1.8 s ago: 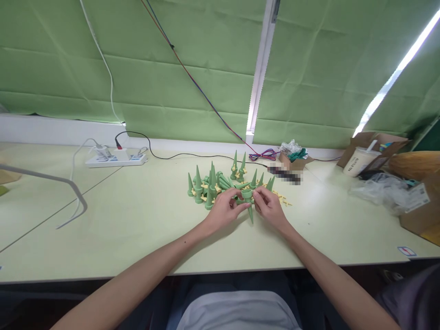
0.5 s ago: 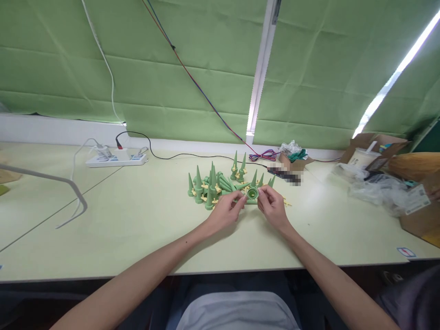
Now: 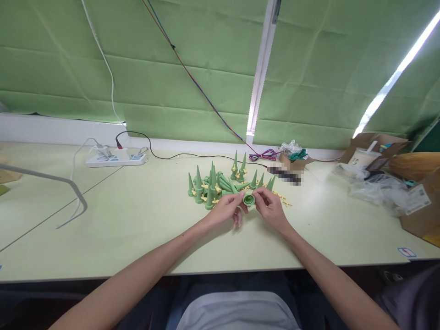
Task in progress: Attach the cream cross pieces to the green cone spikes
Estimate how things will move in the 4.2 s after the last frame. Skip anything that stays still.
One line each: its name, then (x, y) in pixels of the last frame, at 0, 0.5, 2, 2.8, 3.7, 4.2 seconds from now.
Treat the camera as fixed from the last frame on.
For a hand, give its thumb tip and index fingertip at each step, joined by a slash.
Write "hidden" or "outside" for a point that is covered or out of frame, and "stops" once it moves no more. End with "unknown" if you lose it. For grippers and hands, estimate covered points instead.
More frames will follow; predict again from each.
left hand: (248, 192)/(247, 209) (248, 196)/(244, 209) (250, 206)/(240, 208) (246, 207)/(251, 204) (243, 192)/(241, 204) (246, 192)/(243, 208)

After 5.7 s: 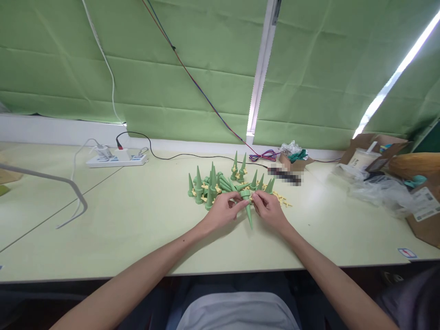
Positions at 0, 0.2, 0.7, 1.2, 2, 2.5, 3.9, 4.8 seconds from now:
green cone spike with cream cross piece: (247, 207) (247, 207) (248, 201) (249, 195) (247, 199) stops
left hand: (249, 201)/(243, 209) (249, 202)/(242, 208) (248, 208)/(244, 204) (248, 202)/(244, 203) (246, 192)/(246, 208) (247, 198)/(246, 206) (244, 202)/(248, 204) (244, 204)/(248, 203)
right hand: (253, 194)/(259, 207) (253, 194)/(260, 207) (252, 196)/(261, 209) (256, 193)/(257, 203) stops

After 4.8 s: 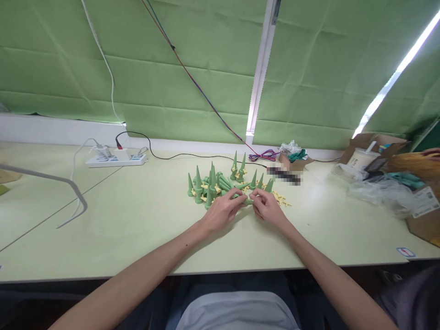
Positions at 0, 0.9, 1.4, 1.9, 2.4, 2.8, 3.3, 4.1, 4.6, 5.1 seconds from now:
left hand: (243, 204)/(248, 202) (244, 204)/(246, 203) (245, 206)/(243, 210) (247, 207)/(241, 211) (251, 206)/(245, 211) (252, 207)/(242, 210) (252, 206)/(245, 210) (248, 210)/(240, 213) (248, 211)/(244, 215) (253, 210)/(248, 214)
right hand: (249, 195)/(254, 203) (249, 194)/(256, 207) (249, 195)/(258, 208) (249, 196)/(258, 209) (249, 197)/(257, 209) (250, 198)/(260, 210) stops

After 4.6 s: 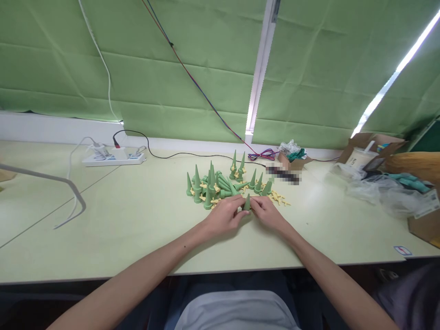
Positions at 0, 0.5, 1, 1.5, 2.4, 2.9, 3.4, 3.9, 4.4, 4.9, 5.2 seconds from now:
green cone spike with cream cross piece: (247, 204) (246, 204) (246, 204) (245, 204) (246, 204) (245, 204) (244, 205) (245, 199) (242, 197) stops
left hand: (247, 211)/(243, 215) (252, 209)/(247, 214) (250, 208)/(240, 210) (251, 209)/(240, 212) (246, 210)/(239, 216) (246, 211)/(240, 215) (250, 210)/(244, 214) (250, 201)/(246, 203) (245, 193)/(240, 206) (244, 193)/(242, 209) (243, 193)/(242, 211)
right hand: (249, 200)/(258, 210) (249, 198)/(260, 210) (251, 199)/(260, 210) (250, 198)/(258, 210) (247, 200)/(255, 211) (247, 200)/(256, 212) (248, 199)/(257, 210) (249, 195)/(256, 206) (244, 200)/(253, 209) (242, 207)/(252, 213) (240, 208)/(250, 214)

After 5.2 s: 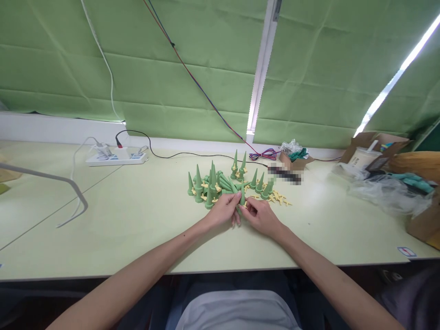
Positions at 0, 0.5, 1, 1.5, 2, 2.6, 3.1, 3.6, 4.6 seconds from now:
green cone spike with cream cross piece: (242, 200) (241, 202) (241, 203) (241, 203) (241, 202) (242, 201) (240, 205) (235, 204) (235, 211)
left hand: (245, 192)/(243, 210) (243, 192)/(243, 212) (244, 192)/(244, 213) (244, 192)/(243, 213) (244, 192)/(242, 211) (244, 192)/(241, 211) (245, 195)/(239, 205) (239, 201)/(237, 197) (241, 198)/(239, 206)
right hand: (241, 208)/(251, 214) (240, 210)/(249, 216) (239, 211)/(248, 216) (238, 211)/(248, 216) (237, 210)/(250, 215) (237, 211)/(250, 215) (248, 199)/(253, 209) (254, 193)/(253, 197) (259, 197)/(252, 190)

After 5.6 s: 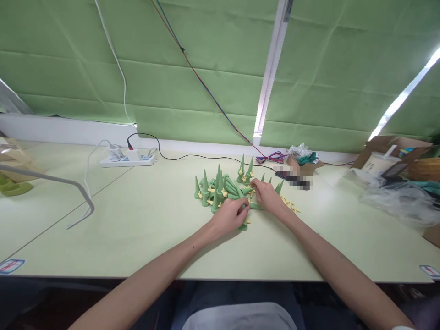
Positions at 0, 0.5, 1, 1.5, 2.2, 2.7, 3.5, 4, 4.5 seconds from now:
left hand: (246, 207)/(249, 213) (246, 207)/(247, 212) (246, 207)/(247, 213) (248, 208)/(248, 214) (248, 209)/(247, 216) (248, 208)/(247, 216) (251, 211)/(246, 218) (250, 212)/(245, 223) (247, 207)/(248, 213)
right hand: (259, 189)/(249, 186) (258, 189)/(254, 190) (255, 193)/(246, 186) (254, 193)/(246, 183) (255, 193)/(246, 186) (252, 193)/(245, 188) (250, 191)/(248, 195) (252, 188)/(249, 190) (252, 188)/(250, 192)

